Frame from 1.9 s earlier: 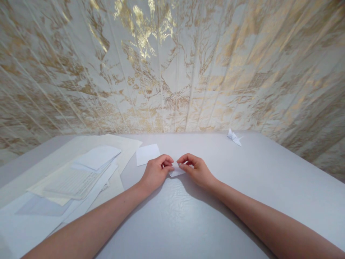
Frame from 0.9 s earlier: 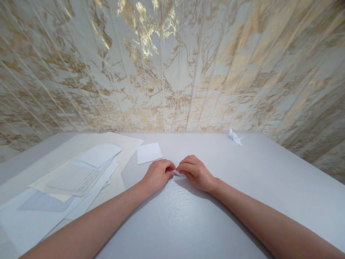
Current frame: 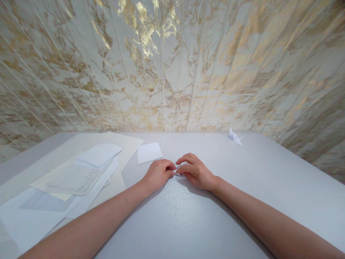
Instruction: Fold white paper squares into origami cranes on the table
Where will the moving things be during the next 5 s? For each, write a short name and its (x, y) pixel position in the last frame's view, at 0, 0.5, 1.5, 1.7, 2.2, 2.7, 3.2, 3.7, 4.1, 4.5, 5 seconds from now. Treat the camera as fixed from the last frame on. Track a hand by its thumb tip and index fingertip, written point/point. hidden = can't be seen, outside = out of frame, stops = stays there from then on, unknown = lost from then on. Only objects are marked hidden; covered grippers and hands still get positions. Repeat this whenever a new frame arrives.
partly folded white origami paper: (176, 173) (177, 173) (176, 171) (176, 171) (178, 176) (177, 172) (177, 164) (176, 163) (175, 165) stops
left hand: (172, 172)/(175, 174) (172, 172)/(176, 173) (173, 169)/(174, 171) (172, 170)/(175, 171) (176, 171)/(177, 174) (174, 169)/(178, 169) (174, 163)/(174, 164) (172, 160)/(174, 159) (170, 159)/(174, 158) (172, 161)/(176, 160) (173, 162)/(176, 164)
right hand: (181, 171)/(176, 175) (183, 174)/(176, 175) (183, 169)/(181, 171) (184, 169)/(183, 172) (184, 169)/(182, 172) (186, 167)/(184, 171) (183, 164)/(184, 161) (183, 162)/(184, 160) (182, 164)/(182, 166) (184, 163)/(184, 165) (185, 164)/(184, 166)

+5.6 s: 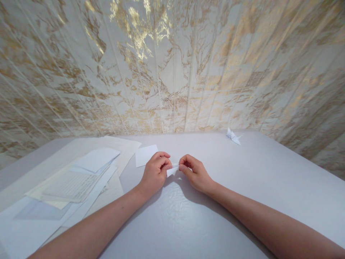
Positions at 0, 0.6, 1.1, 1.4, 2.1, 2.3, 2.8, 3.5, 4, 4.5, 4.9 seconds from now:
partly folded white origami paper: (173, 170) (174, 171) (175, 165) (176, 166) (177, 171) (176, 174) (177, 171) (174, 166) (176, 165) stops
left hand: (167, 164)/(170, 171) (169, 165)/(173, 171) (172, 165)/(175, 163) (171, 164)/(174, 168) (173, 166)/(175, 169) (173, 165)/(173, 165) (176, 169)/(174, 169) (170, 166)/(171, 171) (172, 167)/(174, 160) (177, 166)/(169, 153) (173, 165)/(174, 159)

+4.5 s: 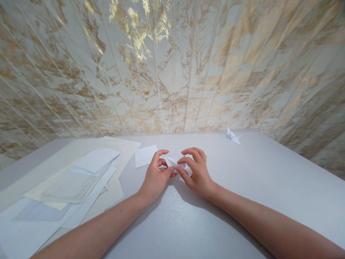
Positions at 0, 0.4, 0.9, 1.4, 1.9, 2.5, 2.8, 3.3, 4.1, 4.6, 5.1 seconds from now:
left hand: (177, 166)/(169, 153) (173, 165)/(174, 160) (171, 166)/(174, 170) (168, 165)/(172, 169) (173, 166)/(174, 166) (173, 167)/(175, 171) (171, 165)/(174, 169) (169, 162)/(172, 160) (175, 165)/(171, 165) (173, 167)/(175, 165) (170, 170)/(176, 164)
right hand: (179, 167)/(179, 165) (182, 165)/(180, 167) (182, 167)/(179, 169) (177, 168)/(179, 167) (179, 166)/(180, 168) (177, 169)/(177, 173) (181, 167)/(181, 172) (183, 161)/(183, 166) (180, 168)/(175, 167) (178, 169)/(179, 168) (179, 167)/(176, 171)

